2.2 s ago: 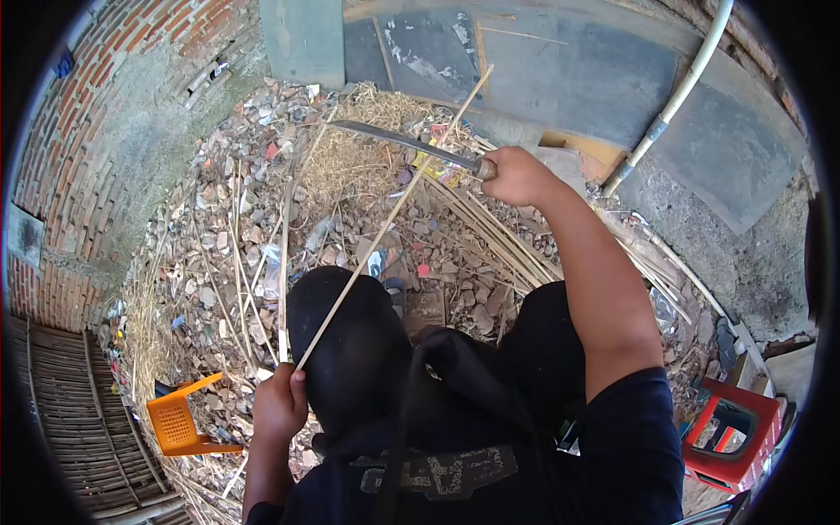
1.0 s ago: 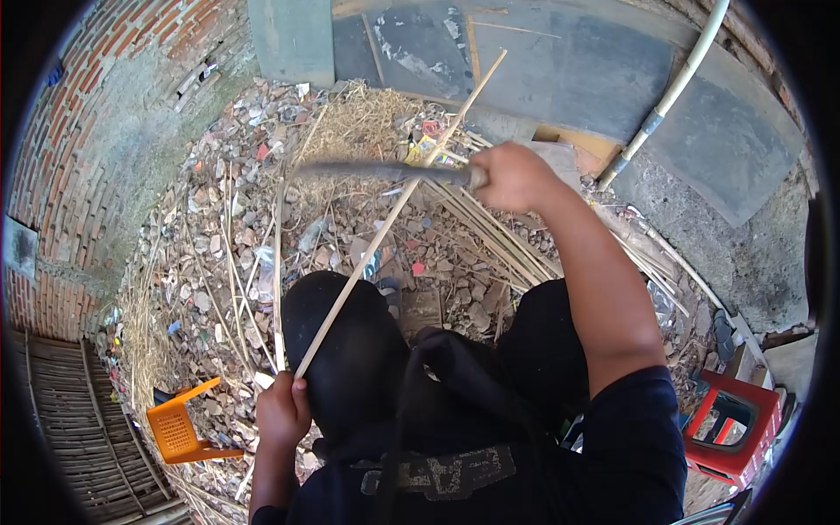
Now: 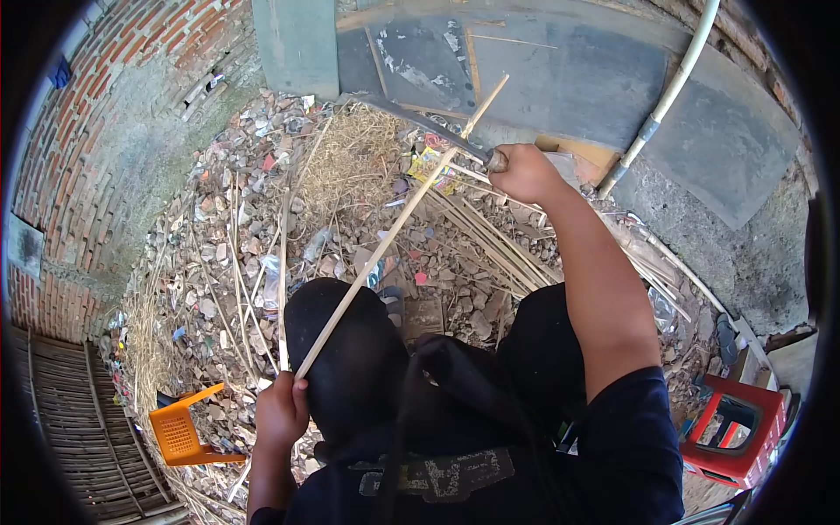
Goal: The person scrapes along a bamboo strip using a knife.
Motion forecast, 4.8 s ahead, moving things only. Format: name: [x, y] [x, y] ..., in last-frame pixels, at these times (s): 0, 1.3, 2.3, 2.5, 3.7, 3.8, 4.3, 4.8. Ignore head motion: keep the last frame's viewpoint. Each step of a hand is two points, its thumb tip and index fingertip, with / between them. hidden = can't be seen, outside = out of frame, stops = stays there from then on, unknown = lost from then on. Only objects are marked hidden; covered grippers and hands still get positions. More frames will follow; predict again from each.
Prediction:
long knife with wooden handle: [440, 131] [447, 127] [416, 192] [437, 151] [432, 150] [422, 161] [393, 203] [415, 161]
left hand: [301, 379]/[294, 390] [288, 394]/[284, 403] [296, 399]/[292, 406] [294, 400]/[287, 398] [298, 393]/[291, 407] [297, 392]/[291, 408] [296, 392]/[294, 408] [294, 387]/[293, 399]
right hand: [496, 179]/[495, 164] [504, 182]/[502, 173] [500, 202]/[493, 192] [494, 193]/[491, 185] [491, 188]/[492, 176] [493, 199]/[492, 189] [477, 213]/[480, 201] [483, 199]/[484, 191]

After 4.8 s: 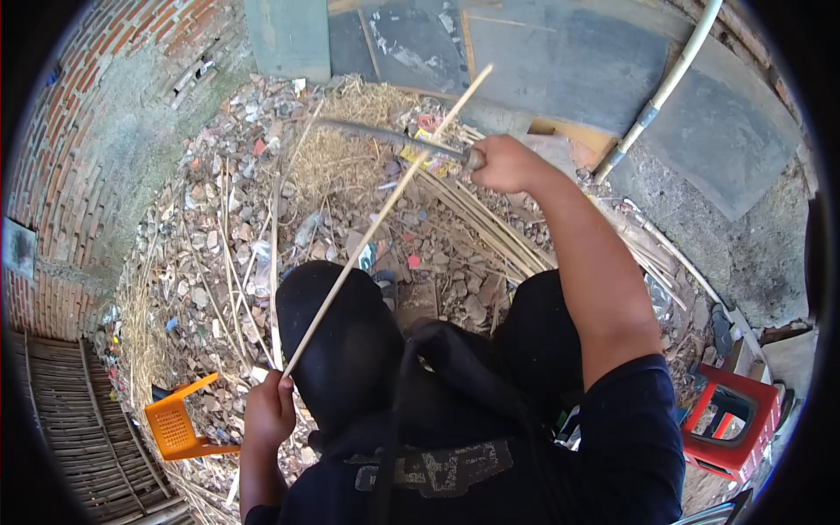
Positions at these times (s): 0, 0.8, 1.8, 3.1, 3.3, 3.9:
long bamboo strip: [371, 231] [375, 229] [382, 237] [377, 207] [381, 206] [362, 204]
long knife with wooden handle: [408, 140] [429, 125] [439, 142] [524, 92] [532, 90] [513, 64]
left hand: [286, 377]/[286, 389] [283, 379]/[280, 393] [274, 387]/[271, 400] [274, 388]/[275, 400] [278, 386]/[276, 399] [286, 378]/[283, 384]
right hand: [479, 180]/[479, 172] [496, 169]/[494, 159] [518, 172]/[514, 160] [539, 150]/[550, 142] [539, 142]/[553, 136] [530, 122]/[542, 112]

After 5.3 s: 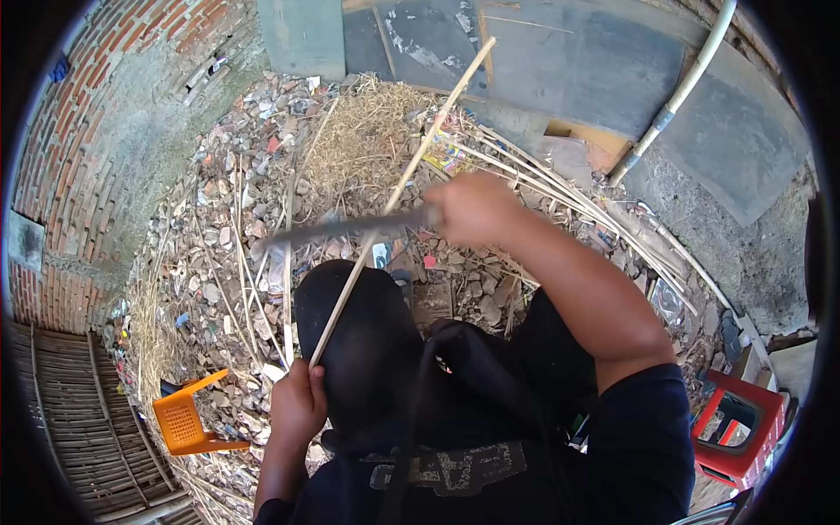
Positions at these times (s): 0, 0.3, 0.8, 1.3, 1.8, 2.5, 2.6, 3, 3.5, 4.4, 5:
long bamboo strip: [388, 209] [388, 202] [392, 205] [387, 208] [387, 215] [408, 196] [409, 200] [402, 207] [419, 197] [419, 194] [405, 201]
long knife with wooden handle: [357, 226] [366, 194] [368, 210] [389, 174] [447, 113] [454, 91] [436, 113] [534, 79] [458, 91] [460, 67] [384, 185]
left hand: [317, 366]/[310, 378] [316, 366]/[310, 379] [315, 363]/[308, 378] [313, 370]/[305, 384] [310, 366]/[302, 381] [310, 368]/[307, 385] [306, 372]/[303, 390] [296, 384]/[296, 404] [313, 371]/[309, 377] [305, 399]/[301, 396] [315, 380]/[310, 389]
right hand: [448, 223]/[447, 209] [456, 212]/[447, 197] [462, 207]/[454, 199] [468, 198]/[465, 189] [490, 162]/[492, 152] [506, 148]/[507, 131] [511, 153]/[508, 135] [531, 128]/[539, 126] [454, 146]/[467, 149] [454, 142]/[470, 147] [471, 207]/[468, 194]

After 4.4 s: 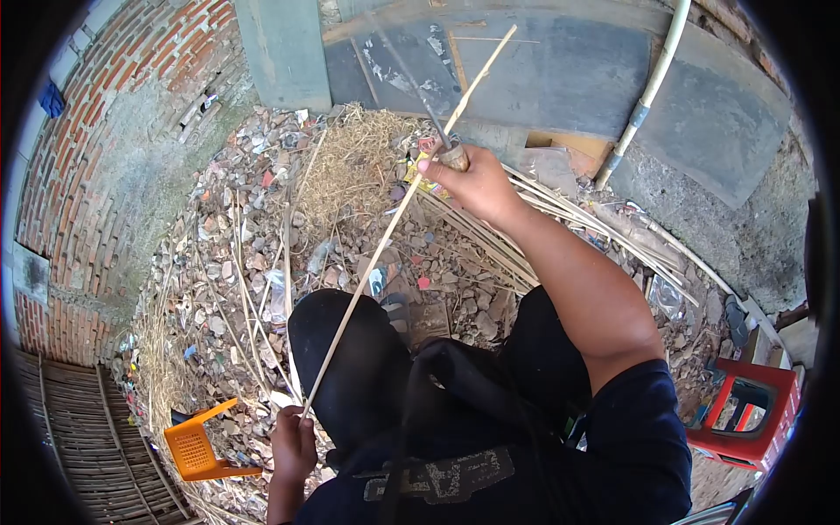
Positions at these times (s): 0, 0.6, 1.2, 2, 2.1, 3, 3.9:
long knife with wooden handle: [421, 97] [364, 215] [369, 216] [366, 236] [394, 161] [414, 114] [363, 228]
left hand: [306, 418]/[303, 416] [313, 400]/[310, 409] [312, 400]/[310, 406] [314, 393]/[310, 408] [312, 394]/[308, 409] [312, 408]/[310, 422] [309, 397]/[308, 407]
right hand: [422, 169]/[439, 172] [446, 228]/[444, 216] [448, 226]/[444, 215] [448, 226]/[445, 217] [452, 204]/[454, 194] [447, 184]/[454, 177] [443, 232]/[441, 217]

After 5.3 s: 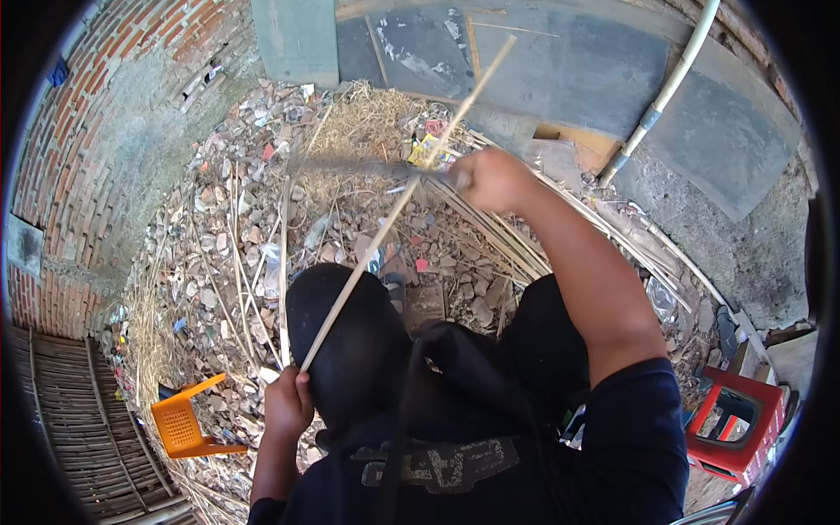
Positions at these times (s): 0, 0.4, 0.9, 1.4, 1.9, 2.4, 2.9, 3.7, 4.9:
long bamboo strip: [396, 213] [393, 213] [403, 226] [414, 213] [410, 224] [421, 209] [412, 194] [396, 208] [399, 218]
long knife with wooden handle: [385, 168] [399, 131] [433, 132] [433, 120] [480, 95] [507, 69] [459, 96] [389, 186] [365, 220]
right hand: [466, 194]/[461, 183] [468, 174]/[464, 167] [500, 167]/[498, 160] [506, 163]/[503, 151] [527, 150]/[530, 143] [525, 143]/[527, 140] [507, 156]/[510, 146] [476, 194]/[472, 180] [445, 226]/[442, 207]

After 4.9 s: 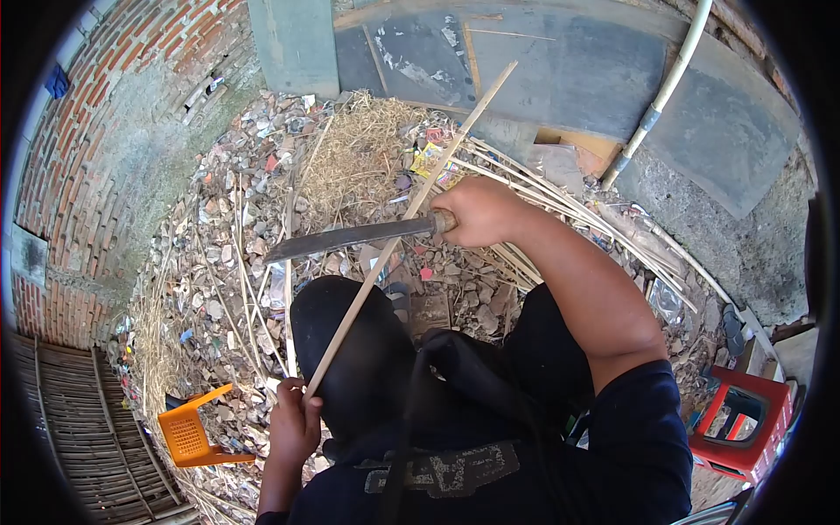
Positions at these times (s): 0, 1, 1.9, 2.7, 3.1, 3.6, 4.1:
long bamboo strip: [400, 230] [382, 231] [387, 225] [397, 216] [387, 226] [382, 230] [385, 222]
long knife with wooden handle: [366, 232] [361, 216] [357, 227] [367, 223] [369, 219] [399, 152] [399, 140]
right hand: [446, 237]/[443, 217] [436, 238]/[436, 231] [443, 231]/[439, 217] [456, 216]/[451, 208] [448, 218]/[447, 211] [457, 188]/[455, 183] [468, 184]/[466, 174]

